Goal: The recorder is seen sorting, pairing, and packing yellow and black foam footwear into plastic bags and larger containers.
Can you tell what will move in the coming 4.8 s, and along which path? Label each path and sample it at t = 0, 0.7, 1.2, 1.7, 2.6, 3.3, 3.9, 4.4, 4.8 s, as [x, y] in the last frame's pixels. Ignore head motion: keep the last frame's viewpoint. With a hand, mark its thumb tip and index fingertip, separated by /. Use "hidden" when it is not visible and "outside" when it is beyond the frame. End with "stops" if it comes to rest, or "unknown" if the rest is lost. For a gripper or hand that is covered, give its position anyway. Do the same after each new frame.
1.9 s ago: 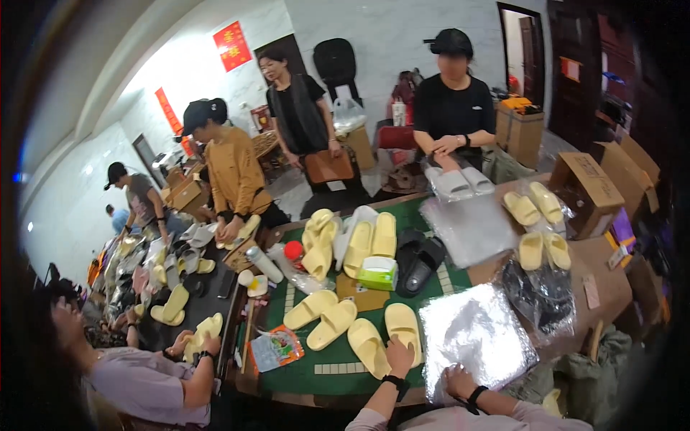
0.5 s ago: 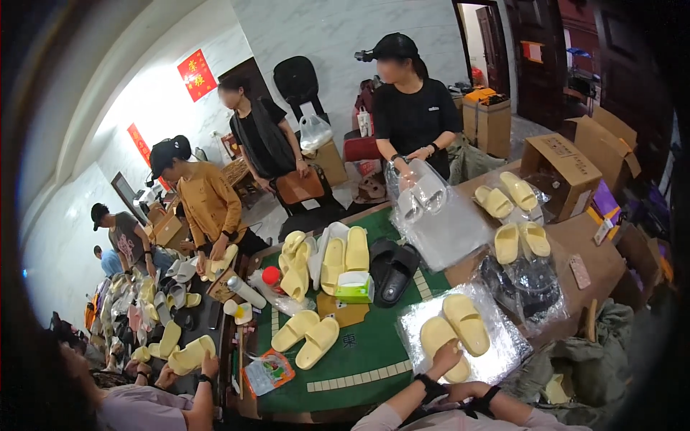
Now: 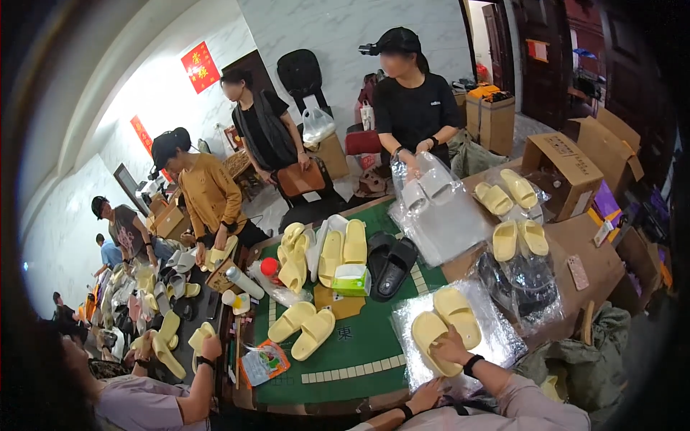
pair of yellow foam slippers: [446, 330] [458, 331] [485, 386] [486, 381] [468, 315] [448, 331] [448, 331] [453, 329] [445, 321]
clear plastic bag: [458, 339] [454, 342] [457, 332] [457, 335] [461, 319] [452, 331] [453, 337] [455, 332] [452, 323]
left hand: [439, 396]/[451, 385] [434, 392]/[442, 378] [439, 364]/[438, 359] [449, 357]/[445, 356] [460, 367]/[459, 364] [453, 378]/[437, 351] [456, 371]/[432, 347] [433, 354]/[423, 336] [416, 328]/[418, 313]
right hand: [435, 350]/[436, 345] [460, 341]/[458, 329] [491, 389]/[485, 381] [487, 382]/[483, 375] [455, 340]/[462, 332] [459, 351]/[461, 329] [483, 349]/[496, 339] [499, 314]/[498, 318] [491, 300]/[498, 284]

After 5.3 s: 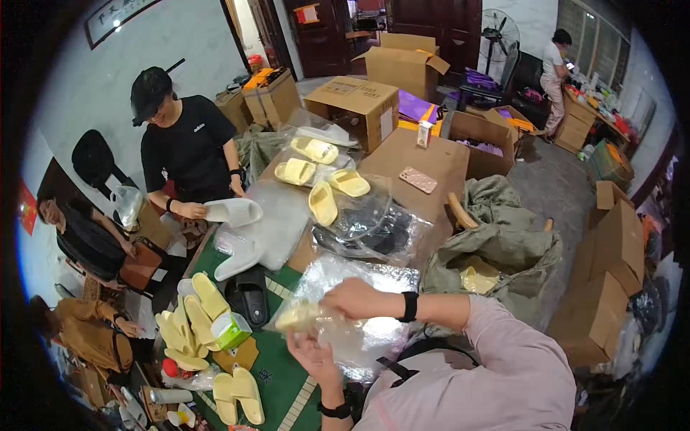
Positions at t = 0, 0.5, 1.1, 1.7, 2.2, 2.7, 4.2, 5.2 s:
pair of yellow foam slippers: [302, 317] [309, 177] [338, 204] [341, 202] [341, 202] [341, 202] [491, 241] [523, 293]
clear plastic bag: [318, 321] [313, 182] [343, 210] [344, 210] [344, 210] [344, 210] [500, 255] [528, 305]
pair of yellow foam slippers: [237, 397] [237, 397] [237, 397] [237, 397] [242, 392] [234, 372] [322, 298] [322, 298]
bagged black slippers: [369, 228] [369, 228] [369, 228] [369, 228] [369, 228] [369, 228] [465, 298] [508, 349]
bagged yellow slippers: [337, 194] hidden hidden hidden hidden hidden [501, 236] [510, 294]
green woven sack: [491, 264] [491, 264] [491, 264] [491, 264] [491, 264] [491, 264] [491, 264] [493, 292]
left hand: [325, 339]/[305, 329] [369, 352]/[361, 343] [368, 356]/[360, 345] [339, 358]/[329, 349] [240, 388]/[237, 396] [237, 378]/[237, 375] [462, 343]/[461, 332] [446, 302]/[440, 287]
right hand: [342, 312]/[322, 304] [342, 217]/[330, 209] [353, 250]/[344, 233] [369, 352]/[353, 341] [374, 351]/[359, 340] [378, 325]/[379, 308] [538, 269]/[532, 262] [559, 327]/[556, 328]

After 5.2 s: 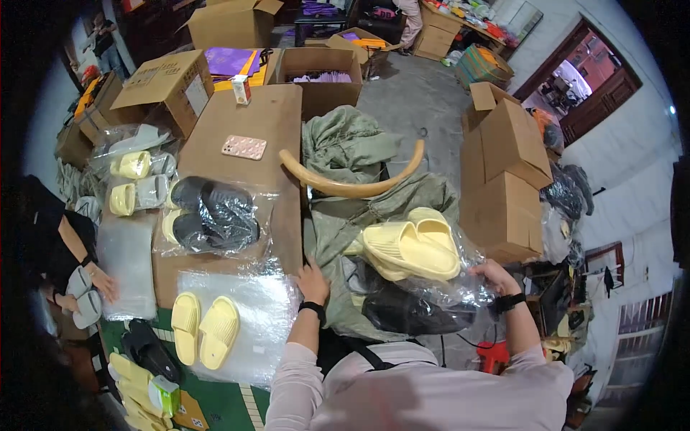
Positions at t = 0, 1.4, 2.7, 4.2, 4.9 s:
pair of yellow foam slippers: [412, 246] [352, 235] [361, 230] stops
clear plastic bag: [423, 256] [358, 243] [354, 238] [354, 238] hidden
bagged black slippers: [418, 309] [373, 291] [380, 266] [380, 266] hidden
bagged black slippers: [213, 215] [213, 215] [211, 192] [341, 279] [361, 271]
green woven sack: [372, 259] [341, 241] [307, 279] [384, 264] [367, 284]
left hand: [327, 274]/[315, 261] [331, 275]/[318, 259] [306, 305]/[304, 306] [306, 291]/[298, 276] [327, 308]/[305, 288]
right hand: [470, 269]/[467, 269] [372, 264]/[363, 254] [266, 169]/[264, 168] [338, 261]/[346, 239] [418, 260]/[411, 238]

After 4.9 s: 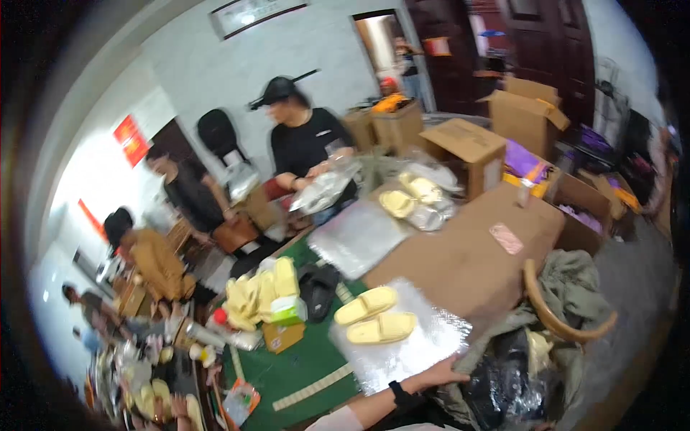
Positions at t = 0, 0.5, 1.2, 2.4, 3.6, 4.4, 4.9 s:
pair of yellow foam slippers: [374, 317] [374, 317] [374, 317] [397, 304] [410, 314] [412, 317] [379, 356]
clear plastic bag: hidden hidden hidden [398, 340] [352, 355] [345, 352] [345, 352]
stack of clear plastic bags: [399, 334] [399, 334] [399, 334] [399, 334] [348, 354] stops
green woven sack: [512, 372] [490, 388] [474, 354] stops
left hand: [466, 376]/[466, 354] [449, 348]/[450, 344] [416, 407]/[420, 381] [386, 373]/[355, 365] [333, 375]/[328, 373] [376, 407]/[371, 389] [366, 394]/[366, 383]
right hand: [540, 407]/[552, 387] [547, 421]/[553, 407] outside [397, 310]/[401, 308] [419, 298]/[410, 305] [417, 318]/[418, 316] [388, 353]/[383, 349]

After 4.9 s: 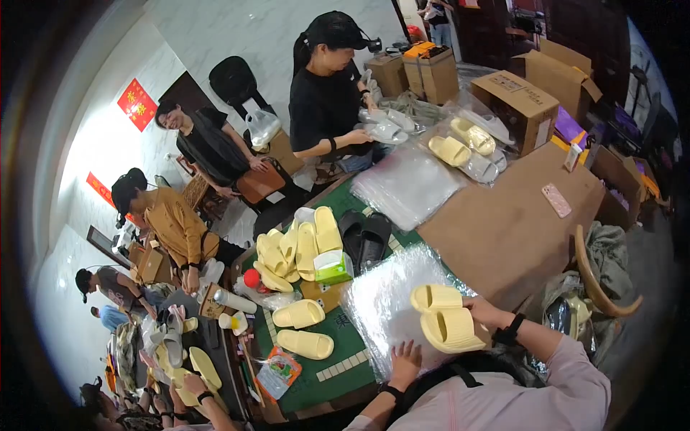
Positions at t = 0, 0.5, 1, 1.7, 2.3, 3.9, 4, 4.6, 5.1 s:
pair of yellow foam slippers: [447, 318] [449, 350] [464, 319] [438, 292] [482, 238] [488, 235] stops
clear plastic bag: [408, 309] [413, 304] [409, 310] [422, 310] [484, 250] [491, 245] stops
pair of yellow foam slippers: [302, 330] [302, 330] [302, 330] [302, 330] [302, 331] [429, 312] [423, 317] [434, 303] [460, 349]
left hand: [419, 357]/[420, 344] [408, 336]/[409, 328] [418, 330]/[416, 316] [474, 347]/[479, 329] [319, 339]/[298, 338] [418, 330]/[419, 314] [408, 339]/[401, 328] [406, 340]/[404, 328] [426, 345]/[427, 337]
right hand: [456, 314]/[450, 310] [453, 343]/[451, 343] [463, 323]/[465, 317] [445, 295]/[449, 290] [500, 287]/[502, 279] [438, 309]/[446, 295] [424, 314]/[428, 299] [437, 310]/[434, 305] [458, 341]/[453, 338]

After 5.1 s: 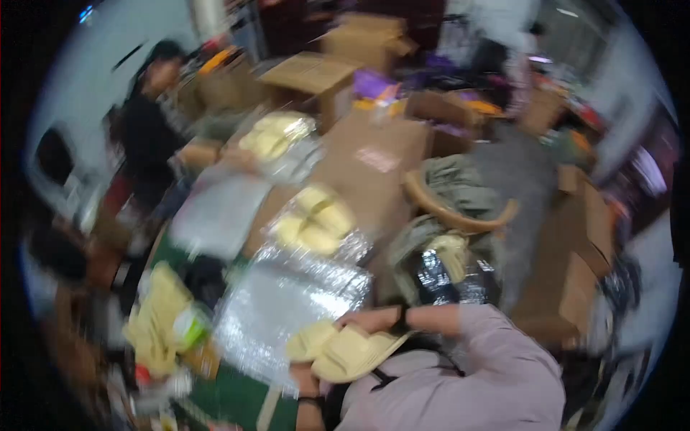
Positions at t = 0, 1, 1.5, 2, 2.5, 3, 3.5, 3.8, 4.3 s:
pair of yellow foam slippers: [343, 349] [342, 339] [332, 321] [294, 309] [291, 313] [264, 217] [302, 189] stops
clear plastic bag: [289, 321] [276, 325] [284, 329] [285, 321] [290, 316] [276, 209] [304, 196] stops
left hand: [317, 358]/[313, 351] [310, 350]/[305, 340] [311, 351]/[297, 337] [334, 331]/[328, 315] [282, 324]/[275, 307] [305, 338]/[282, 331] [324, 351]/[307, 344] [319, 357]/[299, 349] [295, 352]/[276, 351]
right hand: [335, 343]/[331, 342] [333, 338]/[330, 332] [338, 328]/[335, 321] [293, 317]/[285, 305] [311, 344]/[292, 337] [275, 206]/[269, 207] [301, 286]/[300, 268] [315, 335]/[298, 301] [317, 353]/[293, 328]

